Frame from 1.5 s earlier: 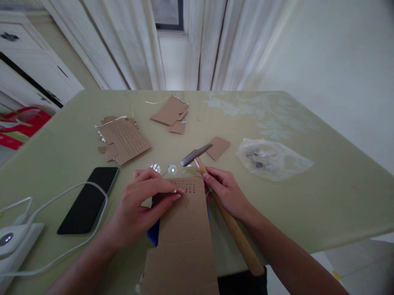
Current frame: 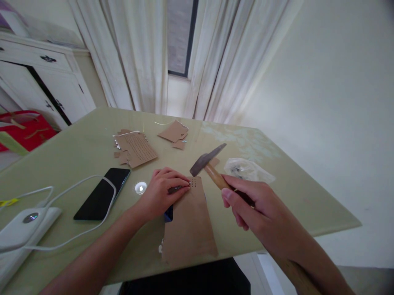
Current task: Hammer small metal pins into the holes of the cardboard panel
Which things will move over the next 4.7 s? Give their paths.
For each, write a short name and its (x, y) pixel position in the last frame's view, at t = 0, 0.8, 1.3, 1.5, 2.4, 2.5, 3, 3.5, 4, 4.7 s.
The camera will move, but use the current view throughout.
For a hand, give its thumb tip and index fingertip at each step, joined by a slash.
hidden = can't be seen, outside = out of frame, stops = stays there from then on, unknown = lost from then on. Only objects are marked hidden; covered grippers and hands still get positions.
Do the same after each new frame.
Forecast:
wooden-handled hammer: (233, 195) (226, 198) (222, 185) (217, 182) (208, 194) (208, 194) (206, 193) stops
small metal pin: hidden hidden hidden hidden (158, 174) (158, 174) (166, 165) (186, 188) stops
left hand: (189, 187)/(191, 188) (192, 198)/(189, 183) (190, 194)/(188, 175) (186, 190)/(185, 177) (157, 173)/(155, 175) (157, 173)/(154, 175) (166, 165)/(166, 165) (183, 187)/(185, 188) (184, 189)/(187, 189) (184, 189)/(188, 190)
right hand: (221, 190)/(225, 205) (214, 194)/(218, 209) (213, 178)/(216, 192) (209, 166)/(205, 173) (198, 175)/(196, 183) (198, 175)/(195, 182) (196, 176)/(194, 183) (195, 177)/(188, 180) stops

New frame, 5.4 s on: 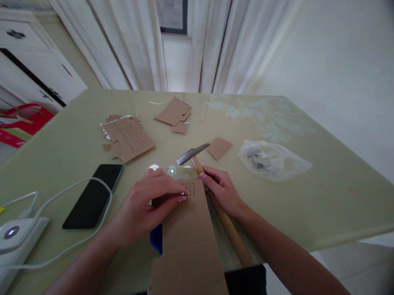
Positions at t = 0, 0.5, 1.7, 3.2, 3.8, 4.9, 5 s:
wooden-handled hammer: (212, 196) (220, 194) (274, 258) (228, 186) (227, 188) (231, 196) (233, 201)
long perforated cardboard panel: (186, 232) (189, 237) (193, 236) (190, 231) (188, 247) stops
small metal pin: hidden hidden hidden hidden (170, 171) (136, 148) (128, 153)
left hand: (183, 195)/(187, 197) (185, 196)/(188, 199) (187, 198)/(191, 199) (183, 198)/(185, 181) (171, 171)/(175, 174) (138, 150)/(139, 149) (131, 154)/(130, 157)
right hand: (198, 174)/(190, 176) (207, 170)/(205, 178) (242, 249)/(243, 255) (212, 157)/(207, 154) (211, 161)/(205, 161) (206, 177)/(211, 178) (212, 177)/(216, 179)

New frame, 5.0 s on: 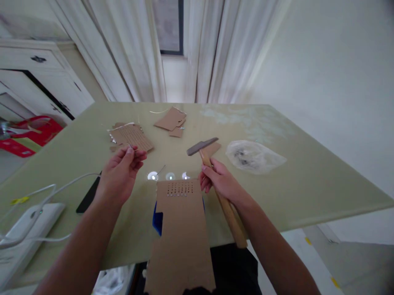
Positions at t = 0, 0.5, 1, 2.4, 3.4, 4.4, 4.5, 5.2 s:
wooden-handled hammer: (218, 187) (230, 239) (217, 187) (206, 182) (206, 184) (205, 185) (206, 184) (224, 200)
long perforated cardboard panel: (180, 229) (176, 227) (177, 212) (178, 206) (179, 206) (181, 209) (181, 209) (182, 213)
blue plastic container: (158, 220) (153, 218) (159, 210) stops
small metal pin: (134, 148) (144, 227) (143, 182) (177, 178) (178, 179) (179, 179) (181, 177) (183, 178)
left hand: (136, 149)/(135, 152) (143, 228)/(147, 224) (142, 182)/(143, 180) (172, 179)/(178, 176) (173, 179)/(179, 178) (176, 178)/(179, 180) (177, 178)/(180, 181) (180, 179)/(181, 182)
right hand: (200, 168)/(204, 170) (216, 203)/(214, 206) (202, 159)/(204, 161) (195, 156)/(189, 162) (193, 157)/(187, 164) (193, 158)/(187, 163) (195, 157)/(189, 162) (201, 184)/(213, 207)

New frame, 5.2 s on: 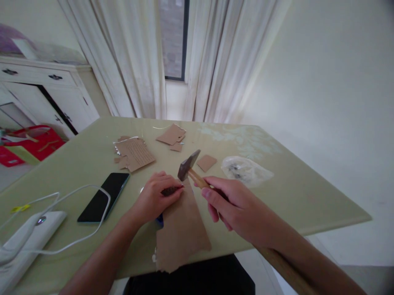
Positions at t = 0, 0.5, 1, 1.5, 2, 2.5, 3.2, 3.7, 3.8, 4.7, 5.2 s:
wooden-handled hammer: (220, 202) (215, 203) (216, 199) (213, 214) (211, 180) (208, 191) (206, 189) stops
long perforated cardboard panel: (182, 221) (182, 222) (183, 220) (182, 223) (188, 216) (188, 216) (188, 216) (187, 218) stops
small metal pin: hidden hidden hidden hidden hidden (164, 181) (166, 168) (182, 182) (187, 184) stops
left hand: (181, 189)/(182, 191) (182, 189)/(181, 194) (183, 189)/(182, 190) (186, 194)/(183, 182) (173, 176)/(175, 172) (165, 177)/(157, 180) (168, 166)/(167, 167) (181, 180)/(183, 180) (184, 182)/(187, 181) stops
right hand: (202, 189)/(211, 209) (198, 191)/(208, 210) (199, 188)/(206, 206) (195, 195)/(204, 212) (200, 158)/(194, 162) (197, 167)/(195, 171) (197, 167)/(193, 169) stops

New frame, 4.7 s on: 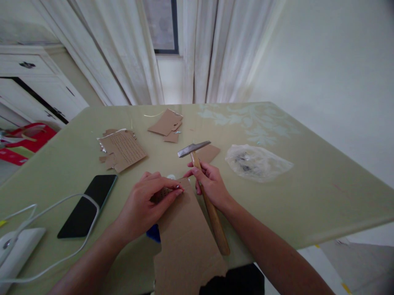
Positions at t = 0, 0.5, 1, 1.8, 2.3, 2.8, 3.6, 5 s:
wooden-handled hammer: (206, 193) (205, 193) (205, 193) (205, 193) (222, 195) (241, 229) (241, 222) (228, 180)
long perforated cardboard panel: (184, 229) (184, 229) (183, 230) (186, 230) (192, 231) (194, 228) (196, 227) (189, 229)
left hand: (177, 190)/(181, 189) (178, 190)/(180, 189) (178, 190)/(180, 190) (181, 193)/(184, 194) (186, 193)/(188, 194) (186, 192)/(189, 193) (193, 200)/(190, 187) (174, 187)/(183, 179)
right hand: (192, 167)/(189, 167) (191, 167)/(189, 167) (191, 167)/(189, 167) (188, 169)/(187, 169) (204, 168)/(202, 176) (214, 207)/(231, 235) (214, 202)/(227, 224) (213, 155)/(210, 152)

